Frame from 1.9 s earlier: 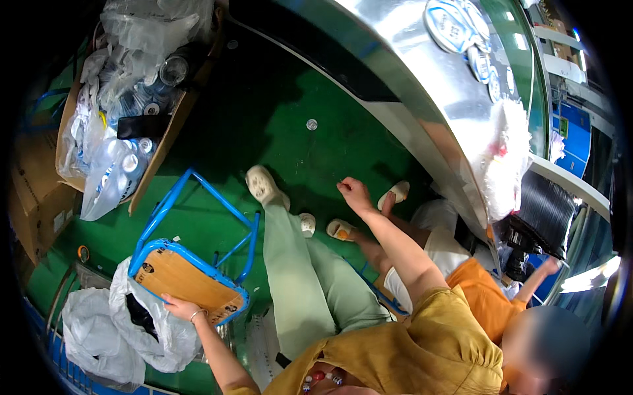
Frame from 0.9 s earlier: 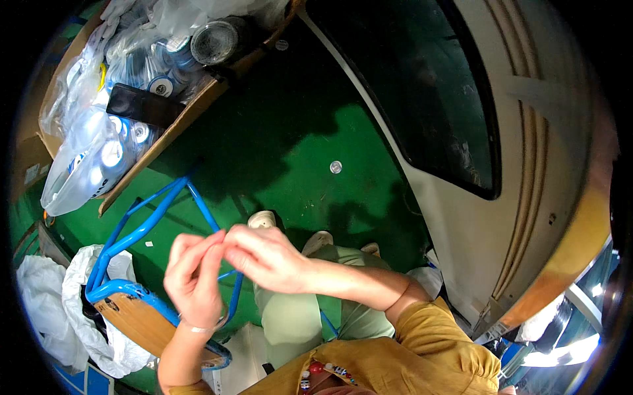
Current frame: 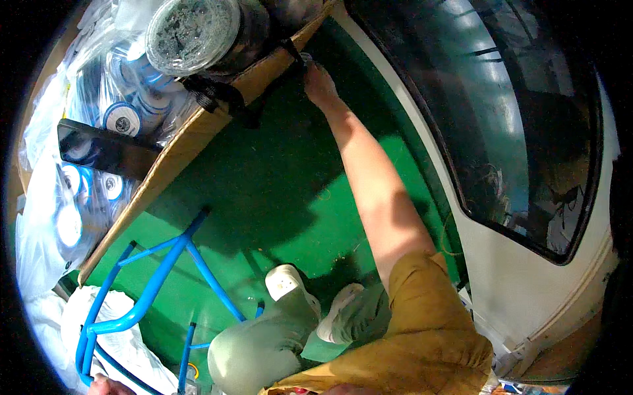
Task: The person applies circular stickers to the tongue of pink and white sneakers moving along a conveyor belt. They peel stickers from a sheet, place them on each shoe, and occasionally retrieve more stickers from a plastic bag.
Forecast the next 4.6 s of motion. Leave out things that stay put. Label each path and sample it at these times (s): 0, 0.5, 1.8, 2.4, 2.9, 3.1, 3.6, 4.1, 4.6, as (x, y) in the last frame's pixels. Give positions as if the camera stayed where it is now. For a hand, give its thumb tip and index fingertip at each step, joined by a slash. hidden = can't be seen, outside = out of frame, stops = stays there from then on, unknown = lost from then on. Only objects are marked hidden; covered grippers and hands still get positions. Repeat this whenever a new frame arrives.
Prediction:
round blue-rimmed tag with black logo: (306, 58) hidden (309, 167) hidden hidden hidden hidden hidden hidden
left hand: (105, 392)/(105, 381) (99, 394)/(98, 388) (116, 373)/(110, 355) (132, 337)/(135, 328) (143, 349)/(149, 340) (141, 357)/(141, 346) (109, 367)/(112, 350) (111, 388)/(115, 381) (115, 392)/(116, 382)
right hand: (305, 75)/(304, 65) (302, 80)/(301, 67) (322, 161)/(320, 143) unknown

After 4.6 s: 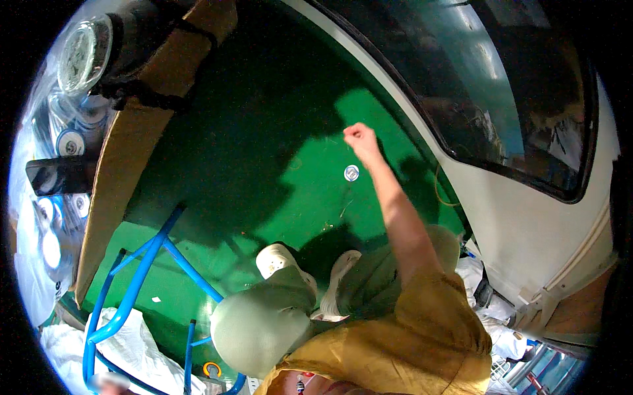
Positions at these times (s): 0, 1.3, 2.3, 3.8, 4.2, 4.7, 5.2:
round blue and white printed tag: (351, 173) (351, 173) (351, 173) (351, 173) (350, 170) (303, 171) (197, 310)
left hand: (109, 392)/(109, 383) (197, 383)/(147, 344) (127, 380)/(134, 367) (136, 383)/(142, 378) (96, 378)/(88, 362) (114, 386)/(121, 383) (90, 355)/(83, 347)
right hand: (344, 136)/(345, 134) (190, 376)/(166, 358) (334, 142)/(336, 136) (277, 215)/(276, 210) (345, 178)/(355, 164) (307, 173)/(306, 166) (189, 350)/(199, 314)

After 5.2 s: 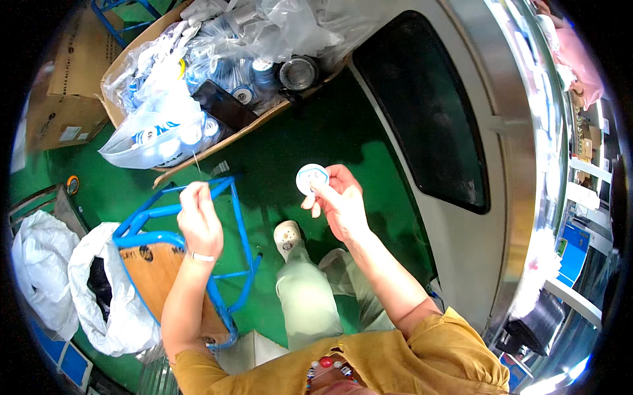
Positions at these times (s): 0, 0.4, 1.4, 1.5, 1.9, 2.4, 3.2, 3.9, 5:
round blue and white printed tag: (313, 179) (504, 321) hidden hidden hidden hidden hidden hidden hidden
left hand: (206, 192)/(205, 185) (257, 264)/(279, 262) (567, 169)/(556, 167) (547, 133)/(538, 131) (525, 111)/(526, 105) (552, 86)/(554, 65) unknown
right hand: (315, 181)/(319, 175) (440, 276)/(439, 257) (558, 210)/(556, 207) (550, 212)/(548, 211) (553, 183)/(551, 185) (533, 208)/(532, 208) unknown

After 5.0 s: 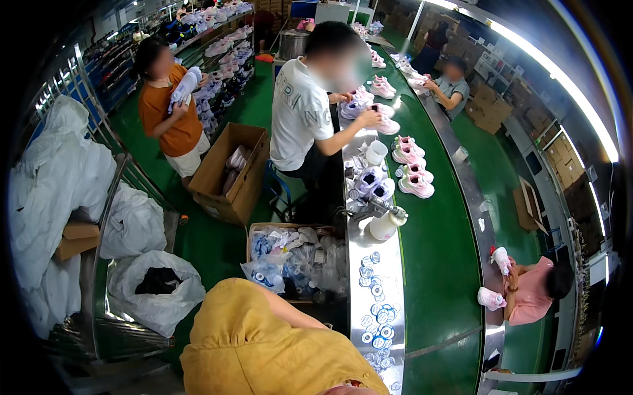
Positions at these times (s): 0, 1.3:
left hand: (334, 359)/(334, 356) (233, 228)/(226, 221)

